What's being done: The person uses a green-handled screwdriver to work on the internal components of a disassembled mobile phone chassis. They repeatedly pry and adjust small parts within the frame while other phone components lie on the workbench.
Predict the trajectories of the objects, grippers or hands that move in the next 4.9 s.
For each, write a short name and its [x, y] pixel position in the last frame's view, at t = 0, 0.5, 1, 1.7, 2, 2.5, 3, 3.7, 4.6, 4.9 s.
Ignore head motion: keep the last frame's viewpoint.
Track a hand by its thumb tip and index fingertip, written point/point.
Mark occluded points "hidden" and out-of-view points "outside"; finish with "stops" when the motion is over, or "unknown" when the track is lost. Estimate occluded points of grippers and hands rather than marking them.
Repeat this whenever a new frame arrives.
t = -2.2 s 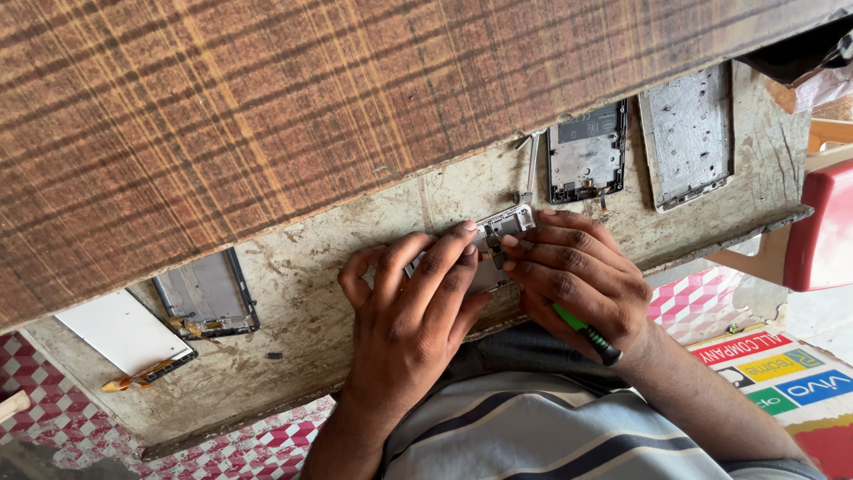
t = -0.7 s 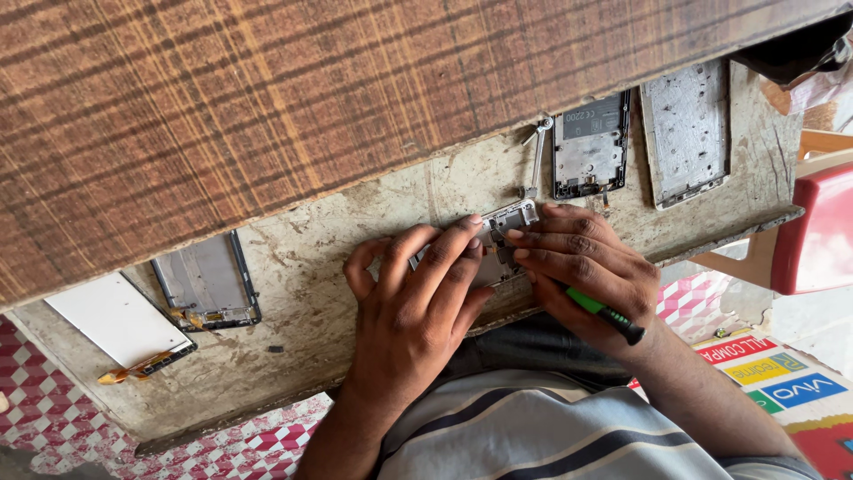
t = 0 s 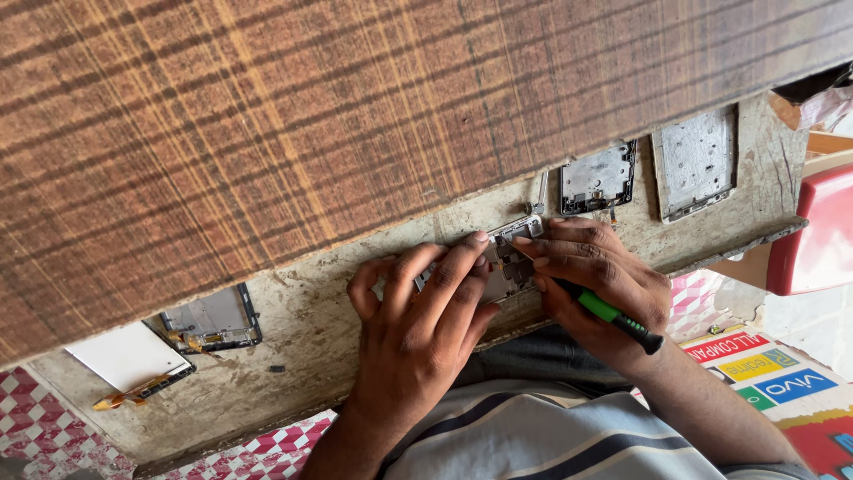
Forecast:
green-handled screwdriver: [598, 307] [590, 313] [593, 315] [596, 311] [596, 309] [628, 295] [643, 304] [614, 296] [607, 296] [605, 295]
left hand: [494, 312]/[477, 270] [495, 314]/[478, 274] [494, 311]/[477, 271] [495, 312]/[478, 272] [494, 312]/[477, 272] [474, 282]/[473, 257] [489, 256]/[487, 239] [488, 247]/[479, 232] [492, 257]/[486, 241] [482, 243]/[477, 230]
right hand: [532, 270]/[544, 255] [530, 281]/[535, 262] [531, 279]/[535, 267] [536, 268]/[537, 260] [532, 266]/[536, 262] [567, 283]/[564, 241] [589, 310]/[576, 242] [557, 273]/[559, 240] [579, 261]/[572, 240] [570, 262]/[567, 236]

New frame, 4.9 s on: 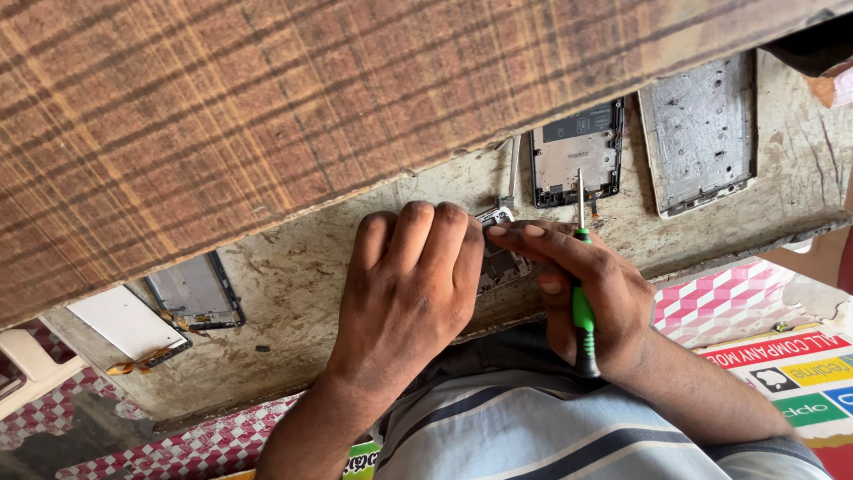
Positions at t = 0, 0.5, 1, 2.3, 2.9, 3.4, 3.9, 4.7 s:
green-handled screwdriver: [582, 296] [561, 304] [581, 300] [619, 269] [618, 290] [620, 293] [617, 296] [614, 296]
left hand: [461, 234]/[456, 221] [481, 254]/[471, 238] [329, 325]/[314, 325] [222, 477]/[243, 439] outside outside unknown
right hand: [551, 258]/[543, 231] [522, 284]/[528, 235] [558, 251]/[541, 242] [588, 244]/[594, 219] [586, 260]/[595, 236] stops

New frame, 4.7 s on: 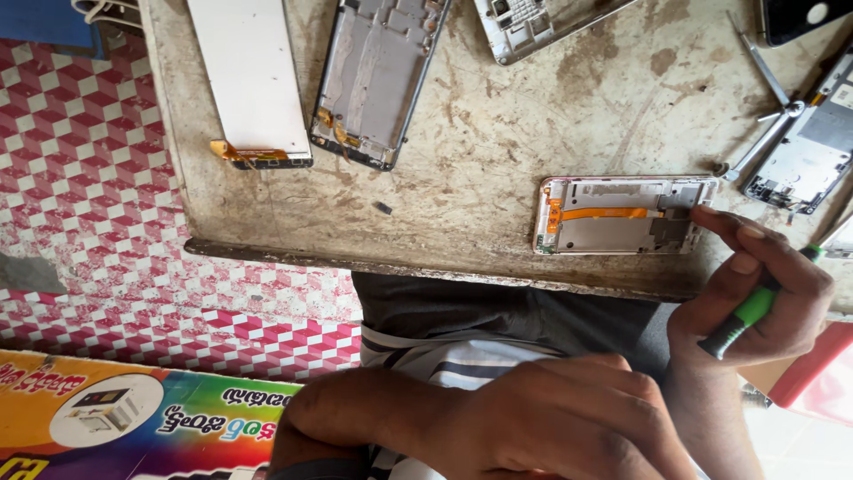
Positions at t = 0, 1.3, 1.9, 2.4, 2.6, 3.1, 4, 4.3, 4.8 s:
green-handled screwdriver: [757, 304] [744, 302] [736, 302] [737, 302] [735, 304] [735, 302] stops
left hand: outside outside outside [607, 473]/outside outside [605, 473]/[610, 476] [569, 370]/[572, 357] [578, 373]/[580, 356] [578, 339]/[569, 333]
right hand: [756, 257]/[754, 246] [747, 248]/[742, 244] [738, 244]/[739, 236] [734, 243]/[737, 239] [733, 245]/[735, 243] [734, 242]/[733, 239] [732, 238]/[733, 231] stops

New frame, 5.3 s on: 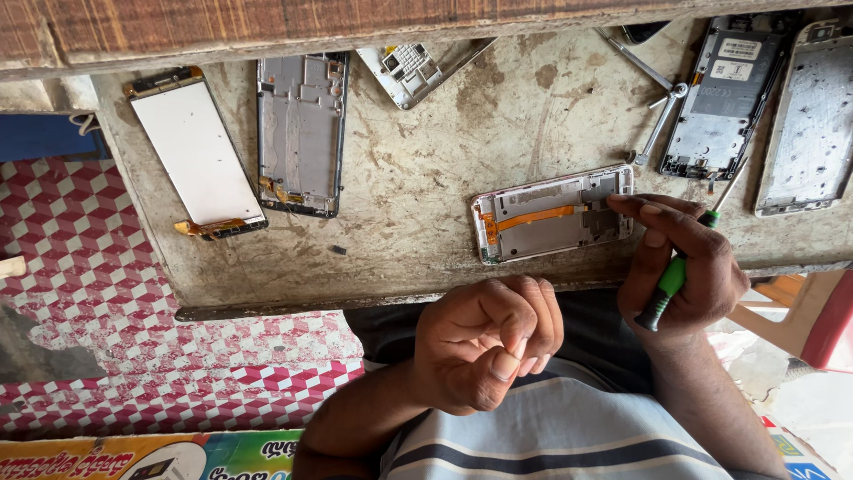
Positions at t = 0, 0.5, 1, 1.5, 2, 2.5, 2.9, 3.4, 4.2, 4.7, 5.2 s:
green-handled screwdriver: [673, 275] [674, 274] [673, 274] [673, 275] [671, 274] [671, 275] [671, 274] [681, 275] [692, 273] [690, 271] [687, 285]
left hand: [516, 359]/[512, 351] [516, 375]/[520, 360] [526, 369]/[522, 358] [521, 369]/[515, 364] [515, 369]/[513, 349] [515, 363]/[514, 359] [514, 341]/[538, 342] [429, 339]/[436, 304] [387, 322]/[318, 302] [390, 282]/[361, 266] [381, 287]/[356, 278]
right hand: [664, 219]/[660, 209] [661, 219]/[661, 212] [662, 219]/[659, 210] [663, 219]/[659, 212] [661, 218]/[657, 209] [662, 218]/[658, 209] [661, 217]/[658, 208] [671, 230]/[670, 216] [691, 231]/[652, 213] [673, 227]/[665, 209] [676, 231]/[675, 224]

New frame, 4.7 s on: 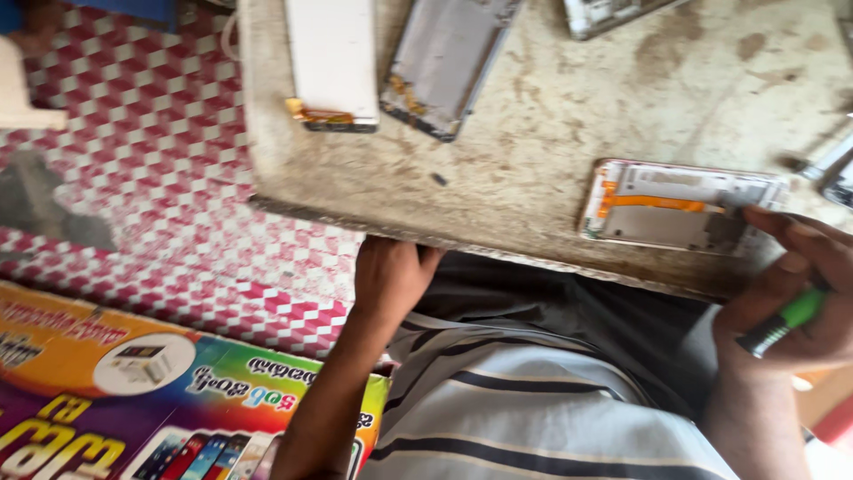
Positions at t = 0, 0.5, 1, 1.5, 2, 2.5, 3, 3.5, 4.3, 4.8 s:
green-handled screwdriver: [802, 308] [809, 320] [827, 326] [827, 330] [825, 330] [817, 330] [808, 322] stops
left hand: [445, 236]/[420, 211] [436, 237]/[412, 222] outside outside outside/[619, 478] [626, 455]/[616, 442] outside outside outside outside
right hand: [801, 257]/[794, 237] [818, 260]/[814, 253] [828, 277]/[832, 261] [833, 282]/[828, 260] [829, 282]/[820, 254] [819, 279]/[814, 257] [807, 271]/[822, 252] [808, 270]/[798, 248] stops

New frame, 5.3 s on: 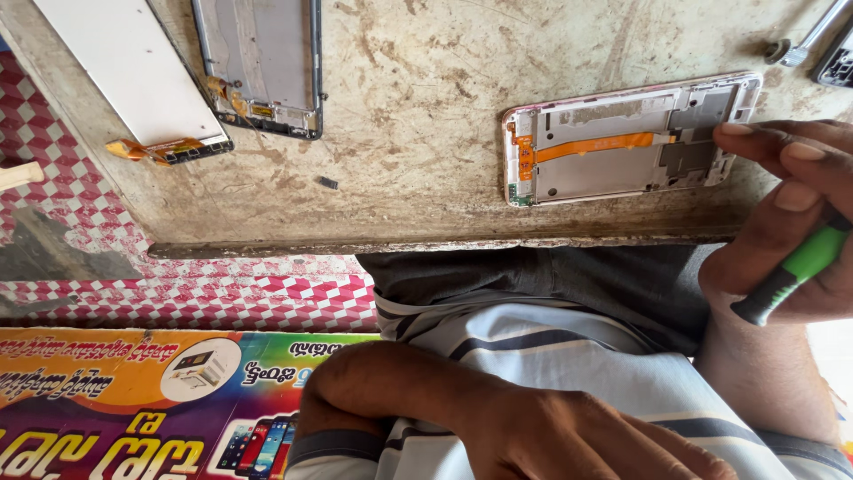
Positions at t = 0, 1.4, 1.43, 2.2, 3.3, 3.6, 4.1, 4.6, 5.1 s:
green-handled screwdriver: [814, 252] [801, 247] stops
left hand: outside [556, 375]/[579, 378] [554, 370]/[577, 374] [573, 397]/[572, 372] [577, 400]/[580, 376] [577, 382]/[575, 366] [580, 378]/[574, 362] [571, 399]/[575, 374] [552, 405]/[575, 377]
right hand: [818, 186]/[803, 152] [800, 169]/[803, 159] [798, 168]/[801, 158] [801, 157]/[789, 149] [800, 159]/[790, 152] stops

